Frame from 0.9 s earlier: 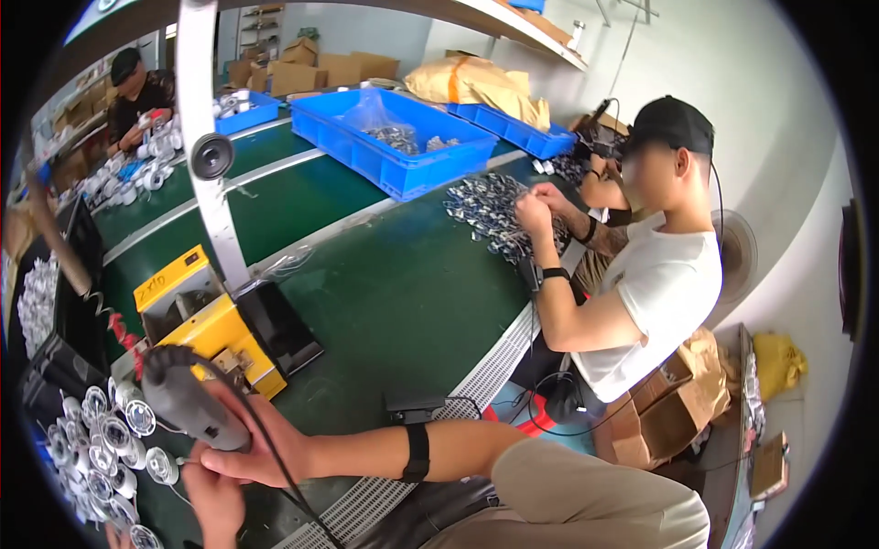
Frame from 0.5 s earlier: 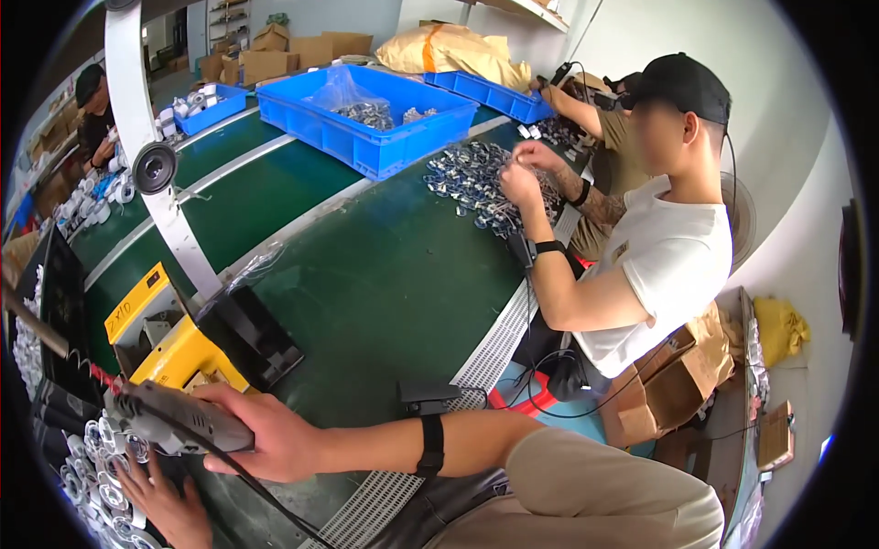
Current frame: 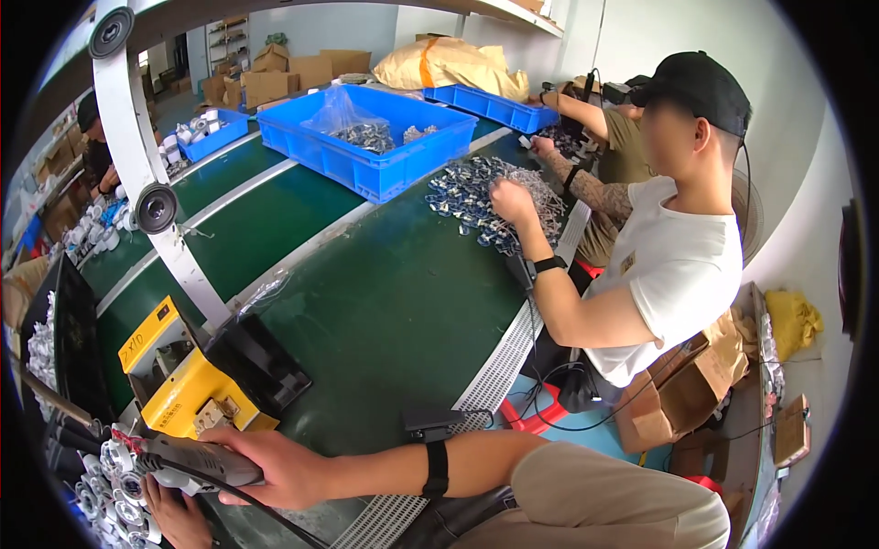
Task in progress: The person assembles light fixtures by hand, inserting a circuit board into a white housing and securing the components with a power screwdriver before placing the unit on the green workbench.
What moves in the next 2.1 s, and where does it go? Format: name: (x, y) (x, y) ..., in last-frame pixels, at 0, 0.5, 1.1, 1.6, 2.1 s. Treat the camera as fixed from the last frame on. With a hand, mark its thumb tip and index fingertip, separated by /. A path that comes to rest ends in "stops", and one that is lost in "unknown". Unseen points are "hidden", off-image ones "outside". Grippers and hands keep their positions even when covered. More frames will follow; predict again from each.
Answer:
grey power screwdriver: (196, 463) (197, 475) (214, 480) (216, 496) (230, 538)
left hand: (182, 490)/(161, 479) (179, 496)/(159, 480) (189, 485)/(176, 479) (195, 495)/(177, 481) (224, 497)/(221, 513)
right hand: (230, 501)/(203, 437) (232, 506)/(205, 448) (238, 499)/(219, 446) (241, 521)/(224, 481) outside/(232, 502)

